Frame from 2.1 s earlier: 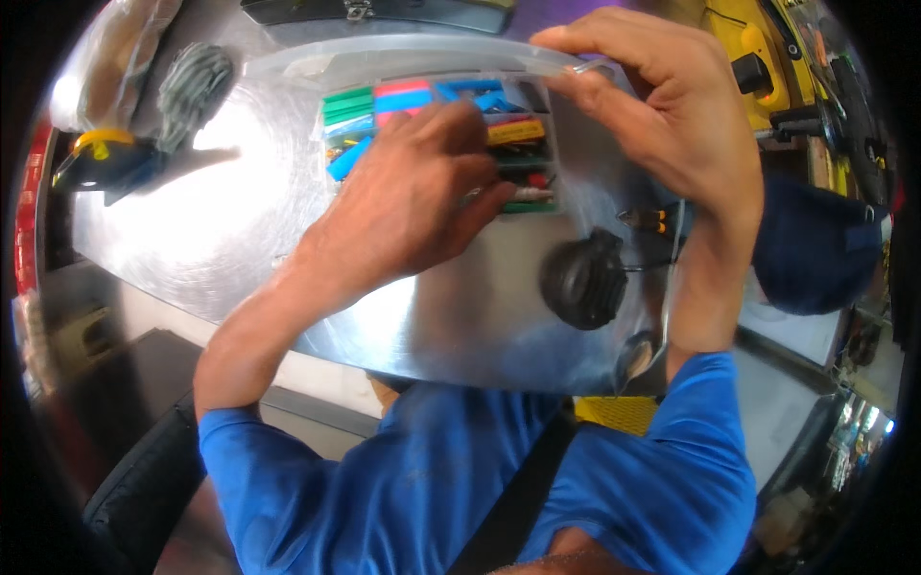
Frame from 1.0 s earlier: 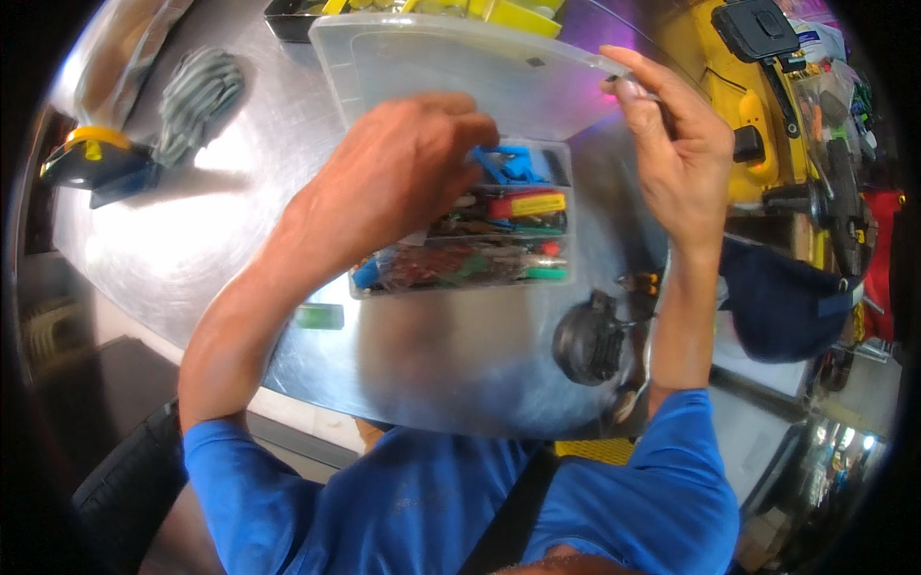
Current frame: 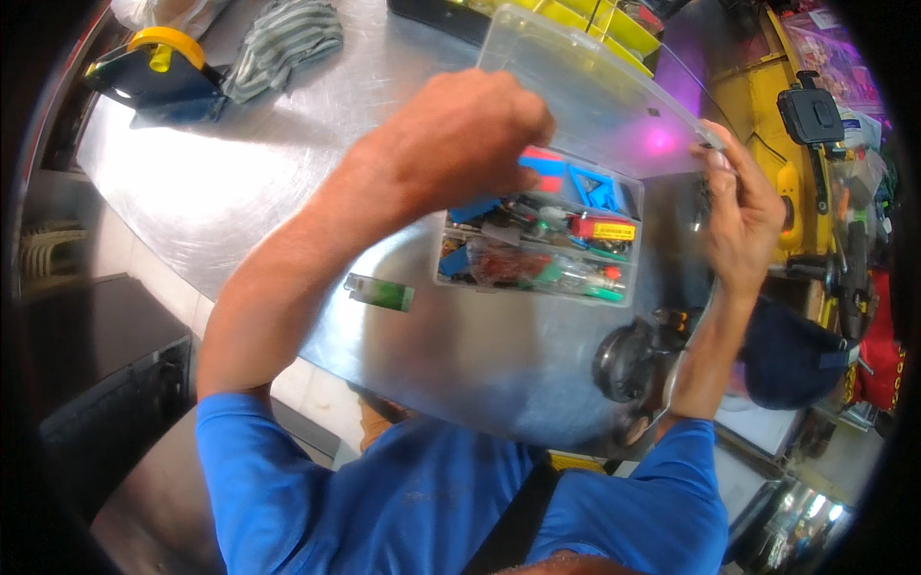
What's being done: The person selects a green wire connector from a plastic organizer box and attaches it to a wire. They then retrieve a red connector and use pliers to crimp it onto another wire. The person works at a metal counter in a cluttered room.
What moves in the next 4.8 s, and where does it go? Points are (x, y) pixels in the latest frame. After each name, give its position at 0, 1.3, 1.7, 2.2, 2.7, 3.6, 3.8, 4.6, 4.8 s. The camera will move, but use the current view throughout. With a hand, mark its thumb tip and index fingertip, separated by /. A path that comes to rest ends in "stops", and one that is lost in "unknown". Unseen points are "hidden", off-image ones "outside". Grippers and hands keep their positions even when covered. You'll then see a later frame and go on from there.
clear plastic organizer box lid: (590, 98) (593, 90) (597, 91) (596, 93) (601, 109) (584, 80) stops
green connector sleeve: hidden hidden hidden (521, 115) (615, 37) (593, 156) (595, 165) (687, 298) (681, 273)
thin white wire: (688, 345) (691, 336) (691, 340) (684, 355) (692, 360) (692, 350) (693, 354) (672, 439) (672, 438)
left hand: (518, 158)/(527, 136) (465, 104)/(476, 100) (469, 108)/(473, 107) (496, 97)/(508, 88) (568, 39)/(584, 23) (556, 144)/(604, 144) (567, 150)/(602, 143) (675, 315)/(695, 275) (674, 284)/(684, 248)
right hand: (710, 151)/(708, 123) (716, 156)/(713, 128) (716, 159)/(714, 128) (712, 159)/(711, 132) (712, 173)/(710, 145) (687, 150)/(704, 108) (707, 151)/(743, 103) (702, 326)/(702, 300) (713, 323)/(724, 293)

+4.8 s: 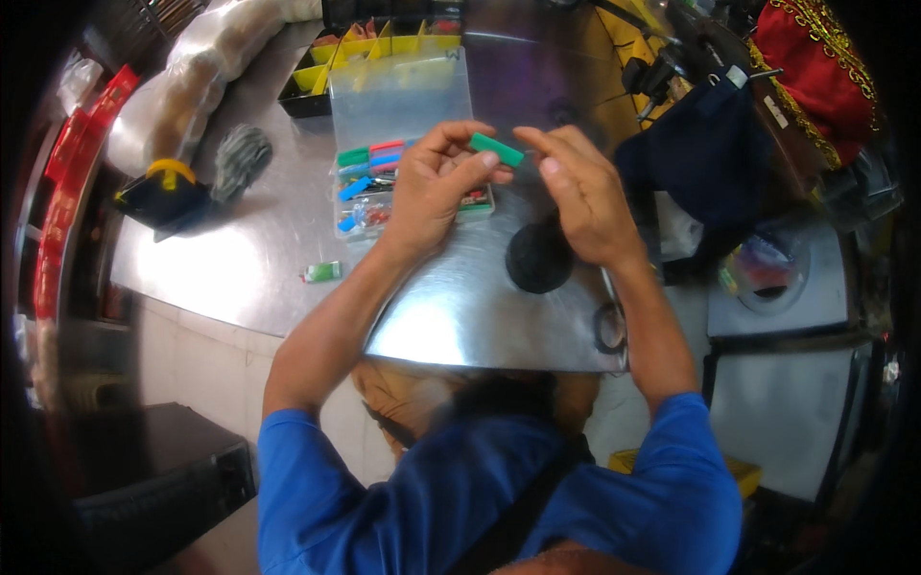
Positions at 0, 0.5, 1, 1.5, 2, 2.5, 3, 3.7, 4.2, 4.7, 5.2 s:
green connector sleeve: (497, 149) (492, 147) (504, 152) (503, 164) (496, 160) (495, 149) (510, 157) (507, 173) (504, 173) (512, 174) (504, 171)
thin white wire: (609, 287) hidden hidden hidden (585, 275) (578, 260) (567, 267) (612, 298) (598, 291) stops
left hand: (489, 157)/(489, 134) (478, 149)/(483, 125) (493, 155)/(491, 133) (499, 169)/(492, 141) (493, 162)/(486, 130) (490, 154)/(479, 116) (472, 132)/(486, 138) (493, 180)/(495, 155) (497, 177)/(491, 164) stops
right hand: (539, 158)/(528, 133) (536, 163)/(524, 146) (537, 171)/(529, 136) (522, 191)/(520, 134) (513, 181)/(512, 188) (520, 175)/(519, 185) (527, 163)/(524, 170) (526, 175)/(533, 175) (517, 175)/(521, 177) (518, 173)/(519, 184) (514, 184)/(513, 173)

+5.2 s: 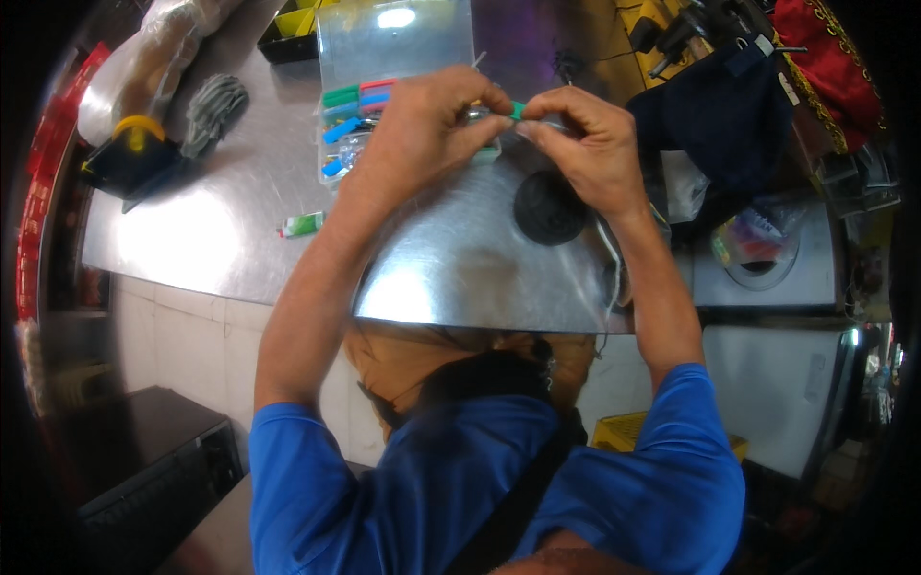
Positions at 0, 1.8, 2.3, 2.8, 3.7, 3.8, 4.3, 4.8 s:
thin white wire: (613, 250) (613, 249) (613, 245) (608, 247) (613, 249) (614, 251) (625, 246) (621, 223)
left hand: (502, 121)/(500, 106) (506, 115)/(496, 107) (506, 122)/(502, 101) (498, 124)/(500, 96) (511, 133)/(512, 109) (512, 132)/(512, 108) (489, 108)/(477, 90) (495, 113)/(487, 92)
right hand: (527, 126)/(526, 115) (527, 117)/(529, 109) (535, 118)/(541, 102) (528, 119)/(524, 111) (533, 125)/(528, 123) stops

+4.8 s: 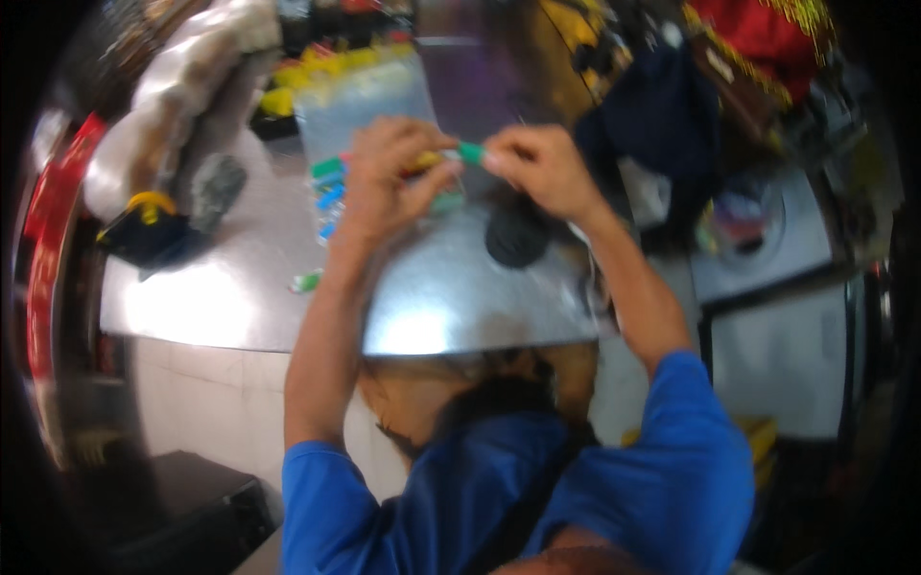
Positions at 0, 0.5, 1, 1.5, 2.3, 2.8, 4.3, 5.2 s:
green connector sleeve: (472, 152) (456, 160) (444, 161) (460, 165) (495, 170) (500, 162) (487, 156) (481, 163)
thin white wire: (581, 237) (566, 247) (550, 260) (552, 259) (593, 240) (560, 112) (567, 254) (570, 259)
left hand: (455, 165)/(445, 148) (443, 166)/(447, 153) (433, 165)/(436, 150) (441, 161)/(440, 155) (482, 179)/(479, 170) (491, 177)/(479, 166) (484, 167)/(483, 147) (481, 168)/(479, 155)
right hand: (484, 159)/(487, 162) (466, 175)/(460, 165) (459, 173)/(454, 168) (468, 179)/(466, 167) (513, 158)/(506, 168) (639, 84)/(615, 86) (500, 159)/(498, 159) (504, 163)/(504, 152)

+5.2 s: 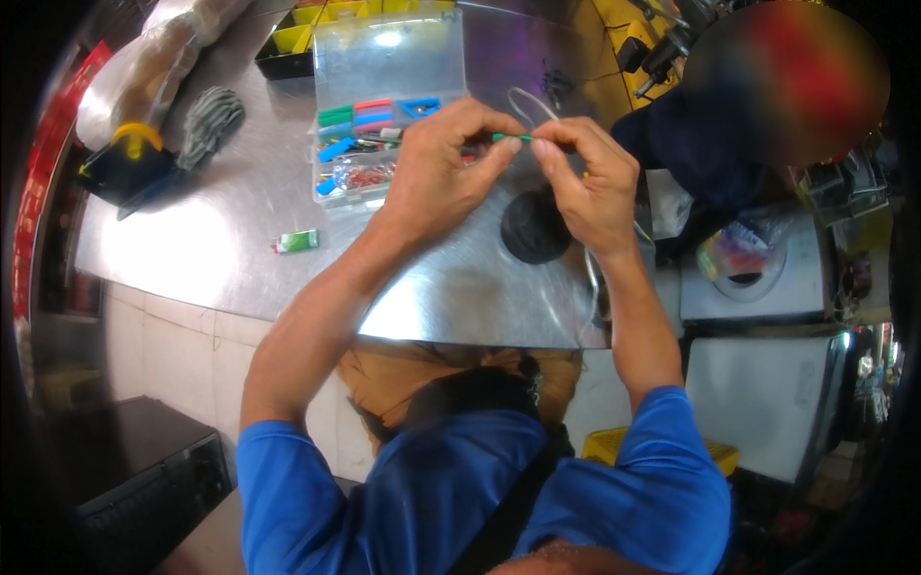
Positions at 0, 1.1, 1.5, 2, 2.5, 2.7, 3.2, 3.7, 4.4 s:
green connector sleeve: (514, 139) (511, 144) (512, 144) (521, 150) (514, 146) (516, 142) (483, 121) (510, 157) (599, 343)
thin white wire: (589, 262) (588, 260) (581, 264) (582, 265) (583, 268) (582, 266) (541, 367) hidden hidden
left hand: (513, 145)/(512, 131) (513, 153)/(504, 142) (514, 151)/(504, 146) (525, 157)/(510, 150) (520, 155)/(510, 153) (521, 153)/(516, 141) (479, 113)/(481, 110) (507, 151)/(505, 143) (596, 342)/(596, 332)
right hand: (540, 144)/(542, 133) (531, 147)/(529, 146) (527, 149)/(521, 137) (532, 152)/(530, 142) (531, 157)/(529, 151) (534, 157)/(531, 152) (680, 402)/(670, 418) (573, 421)/(565, 409) (644, 280)/(658, 249)

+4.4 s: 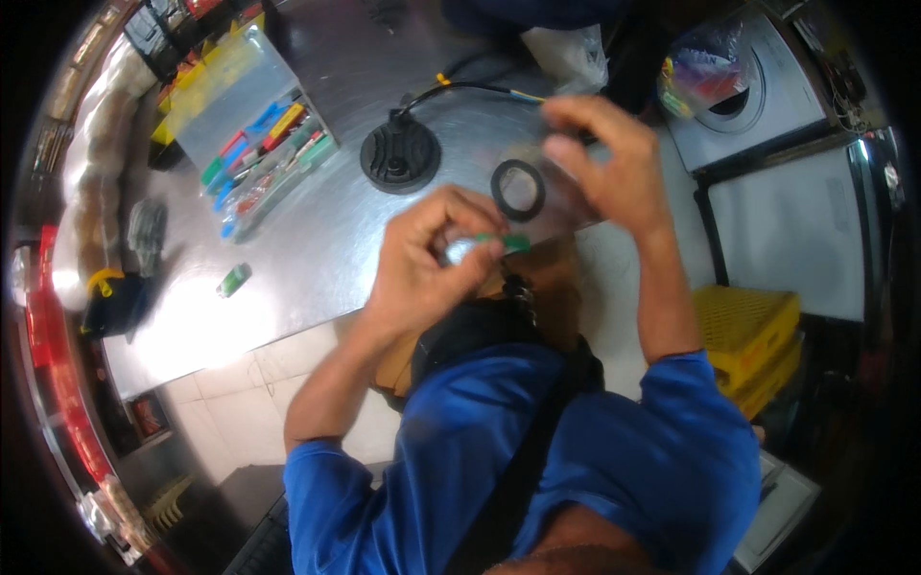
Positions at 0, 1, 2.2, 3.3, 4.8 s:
thin white wire: hidden (509, 289) (512, 247) (469, 289) (501, 268)
left hand: (499, 244)/(494, 233) (495, 332)/(503, 325) (464, 323)/(474, 319) (429, 335)/(440, 333) (450, 335)/(462, 329)
right hand: (553, 147)/(554, 106) (637, 137)/(648, 130) (549, 243)/(536, 195) (665, 147)/(666, 118) (563, 307)/(548, 281)

